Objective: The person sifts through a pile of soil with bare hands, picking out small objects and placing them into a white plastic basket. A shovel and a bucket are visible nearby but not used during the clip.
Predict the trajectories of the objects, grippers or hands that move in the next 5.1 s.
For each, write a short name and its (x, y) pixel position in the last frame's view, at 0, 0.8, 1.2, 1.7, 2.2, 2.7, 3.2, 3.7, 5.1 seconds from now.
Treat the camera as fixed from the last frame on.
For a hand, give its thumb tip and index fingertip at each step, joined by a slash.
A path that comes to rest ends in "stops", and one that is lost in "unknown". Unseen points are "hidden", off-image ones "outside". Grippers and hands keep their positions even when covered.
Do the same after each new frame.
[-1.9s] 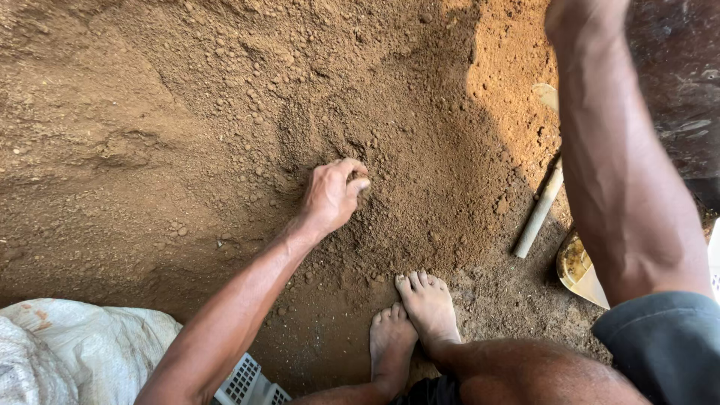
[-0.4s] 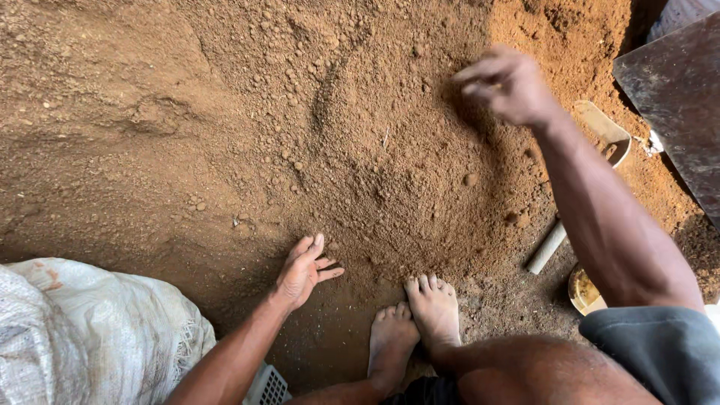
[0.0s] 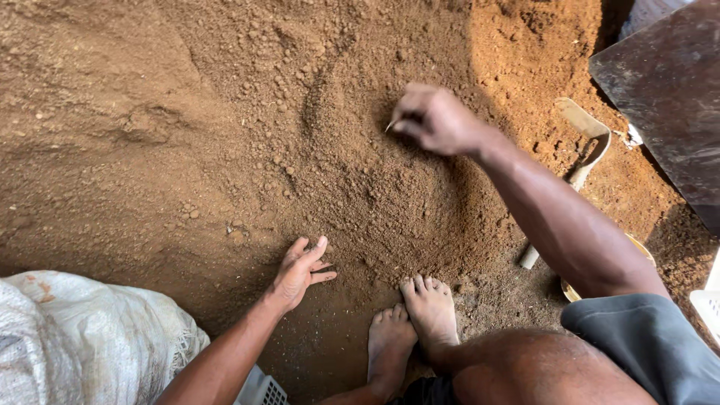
small pale twig: (390, 125) (458, 54) (461, 60) hidden hidden hidden hidden hidden hidden
left hand: (321, 242)/(315, 239) (325, 244)/(315, 241) (326, 243)/(313, 238) (328, 238)/(314, 235) (327, 238)/(316, 235) (317, 243)/(308, 232) (361, 221)/(346, 196) (382, 208)/(367, 182) (385, 212)/(374, 190)
right hand: (402, 120)/(403, 121) (458, 61)/(455, 63) (468, 50)/(468, 53) (501, 77)/(500, 71) (533, 44)/(533, 44) (427, 233)/(429, 223) (409, 305)/(408, 290) stops

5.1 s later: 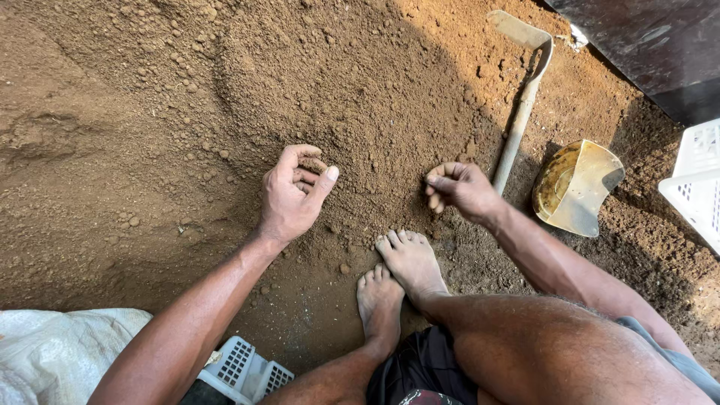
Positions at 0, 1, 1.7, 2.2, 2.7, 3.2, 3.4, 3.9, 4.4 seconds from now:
mound of loose brown soil: (354, 124) (354, 124) (354, 124) (354, 124) (354, 124) (354, 124) (335, 132) (342, 125) (390, 147)
left hand: (332, 172)/(318, 153) (335, 174)/(323, 158) (337, 175)/(326, 161) (334, 175)/(324, 162) (321, 175)/(316, 174) (252, 236)/(266, 237) (225, 206)/(252, 210) (288, 139)/(297, 137) (285, 160)/(285, 155)
right hand: (391, 261)/(384, 243) (411, 190)/(409, 189) (394, 261)/(385, 240) (392, 261)/(385, 242) (387, 256)/(384, 239) outside (287, 17)/(321, 24) (328, 66)/(329, 54) outside/(433, 2)

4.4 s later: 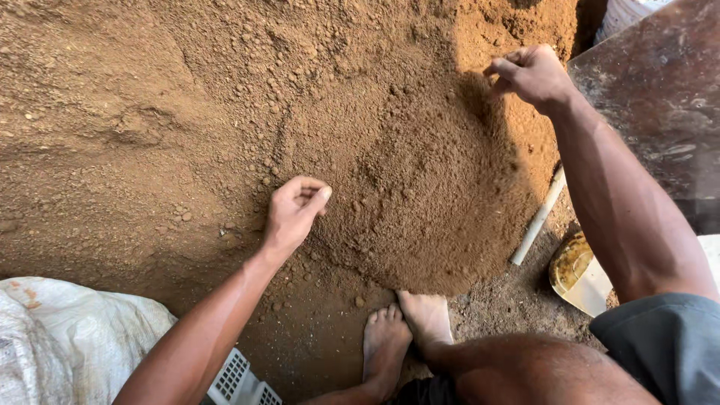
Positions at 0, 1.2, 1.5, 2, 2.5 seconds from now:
left hand: (328, 192)/(327, 187) (420, 192)/(417, 169) (440, 217)/(449, 170) (449, 189)/(448, 165) (448, 177)/(447, 155)
right hand: (499, 68)/(490, 75) (504, 121)/(496, 117) (501, 117)/(498, 120) (510, 124)/(506, 108) (552, 124)/(557, 134)

